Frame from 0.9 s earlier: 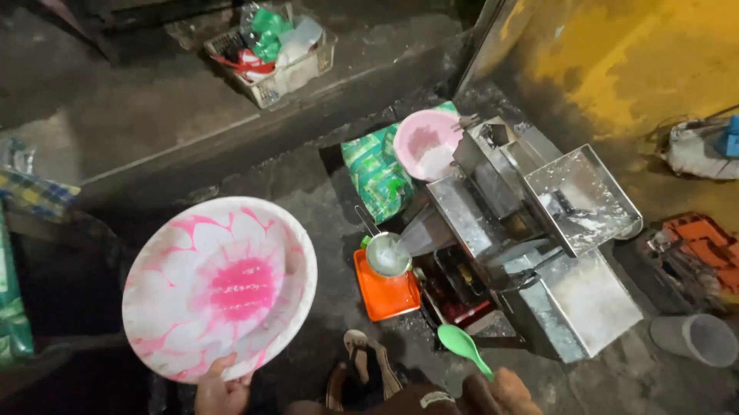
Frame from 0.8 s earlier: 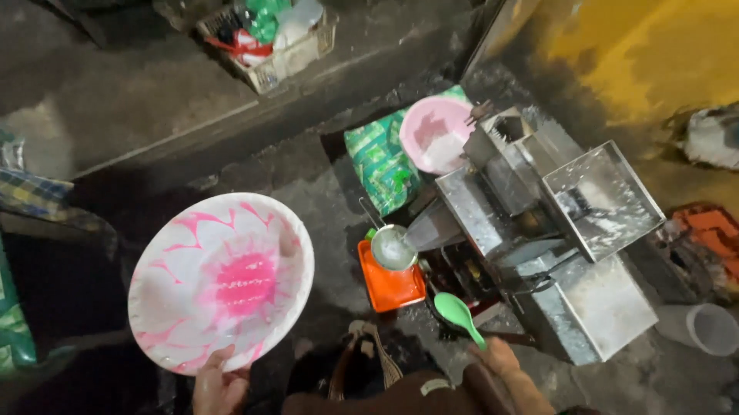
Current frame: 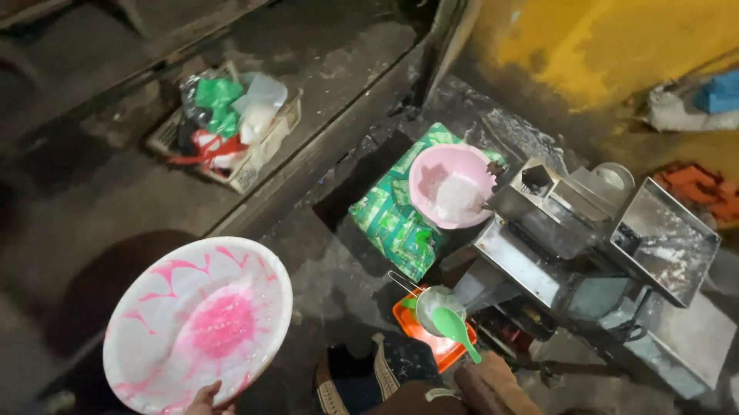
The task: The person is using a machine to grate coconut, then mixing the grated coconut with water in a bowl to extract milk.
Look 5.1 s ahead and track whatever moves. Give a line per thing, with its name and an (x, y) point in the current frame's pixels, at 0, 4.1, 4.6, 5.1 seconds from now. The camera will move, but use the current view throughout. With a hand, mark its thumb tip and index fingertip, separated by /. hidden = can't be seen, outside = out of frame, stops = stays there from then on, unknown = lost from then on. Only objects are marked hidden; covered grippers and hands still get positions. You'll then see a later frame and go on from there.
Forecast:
white basin with pink flower pattern: (199, 326) hidden (414, 93) (431, 106)
green plastic ladle: (454, 330) (428, 327) (397, 355) (374, 371)
right hand: (463, 361)/(466, 369) (409, 326)/(409, 329) (374, 346)/(378, 349) (352, 359)/(354, 362)

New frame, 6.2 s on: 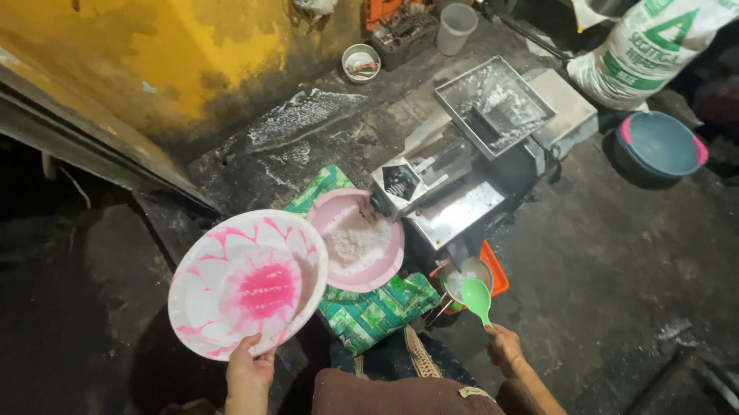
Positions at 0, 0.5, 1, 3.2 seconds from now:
white basin with pink flower pattern: (248, 285) (246, 311) (257, 318) hidden
green plastic ladle: (478, 302) (419, 288) (449, 314) outside
left hand: (260, 338)/(249, 337) (259, 363)/(254, 363) (266, 373)/(259, 370) unknown
right hand: (484, 324)/(482, 324) (435, 318)/(437, 317) (464, 345)/(462, 346) outside

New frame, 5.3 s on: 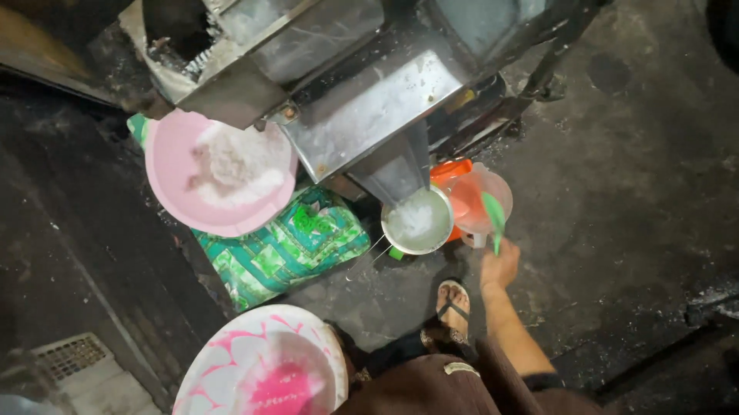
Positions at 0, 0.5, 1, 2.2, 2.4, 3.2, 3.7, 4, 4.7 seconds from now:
white basin with pink flower pattern: hidden hidden (170, 343) (198, 257) (201, 254) (203, 248) (210, 253) (215, 253) (219, 248)
green plastic ladle: (495, 220) (402, 240) (495, 266) (428, 224) (443, 227) (401, 268) (504, 186) (452, 196) (395, 279)
metal mesh strainer: (417, 219) (427, 222) (446, 236) (472, 198) (472, 198) (472, 198) (465, 199) (416, 215) (409, 215)
clear plastic pitcher: (477, 203) (458, 215) (458, 215) (458, 215) (458, 215) (458, 215) (454, 214) (414, 224) (405, 218)
green plastic pitcher: (396, 251) (396, 251) (396, 251) (385, 223) (393, 224) (372, 296) (378, 291) (378, 291) (371, 296)
right hand: (478, 249)/(484, 238) (377, 260)/(374, 250) (471, 290)/(474, 285) (411, 239)/(412, 243) (421, 247)/(423, 253) (407, 297)/(406, 286) (485, 210)/(499, 196) (446, 222)/(447, 209) (401, 294)/(402, 277)

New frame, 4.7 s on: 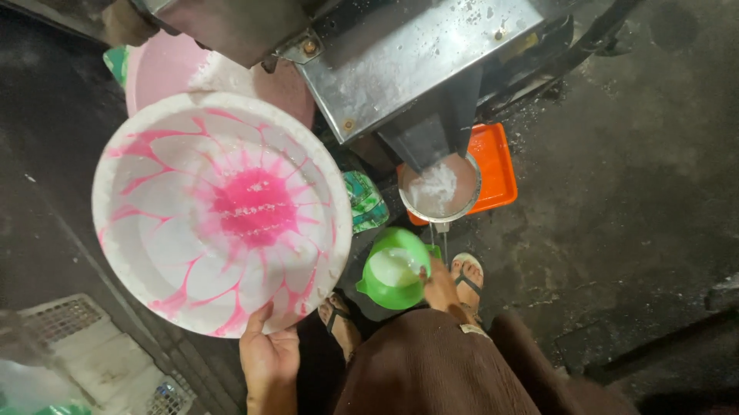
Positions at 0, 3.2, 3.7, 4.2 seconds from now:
white basin with pink flower pattern: (222, 214) hidden hidden (129, 299)
green plastic ladle: (413, 254) hidden outside (365, 222)

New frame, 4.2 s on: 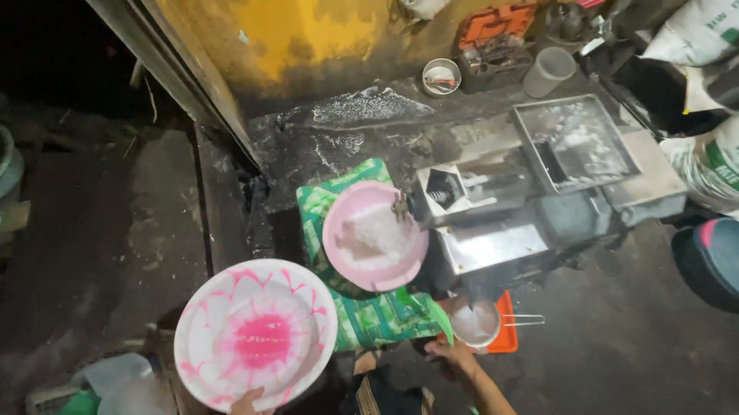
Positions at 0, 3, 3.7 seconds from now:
green plastic ladle: (440, 320) outside hidden
pink plastic basin: (374, 235) outside outside
left hand: (278, 385)/(267, 361) outside outside
right hand: (431, 344)/(429, 342) outside unknown

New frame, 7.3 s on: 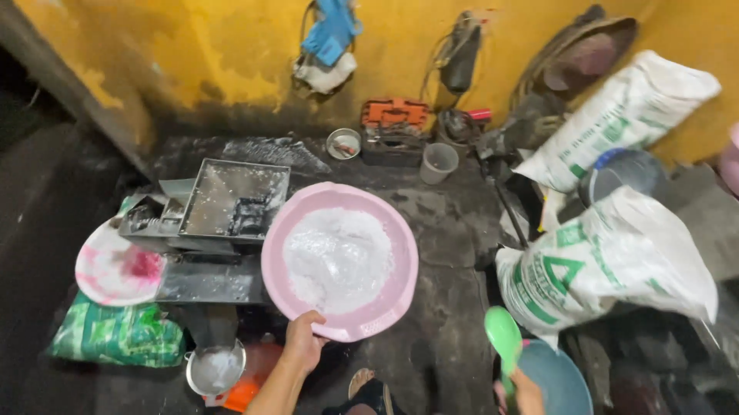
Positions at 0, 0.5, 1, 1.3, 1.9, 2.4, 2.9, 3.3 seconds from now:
green plastic ladle: hidden (362, 217) (337, 225) (369, 197) (389, 211) (357, 185) (345, 197) (332, 219)
pink plastic basin: (339, 262) (349, 240) (353, 228) (353, 226) (356, 221) (360, 226) stops
left hand: (323, 325)/(323, 309) (304, 276)/(296, 271) (313, 253)/(297, 263) (318, 254)/(302, 263) (322, 252)/(305, 262) (315, 256)/(293, 261) (325, 274)/(299, 289) (310, 257)/(285, 265)

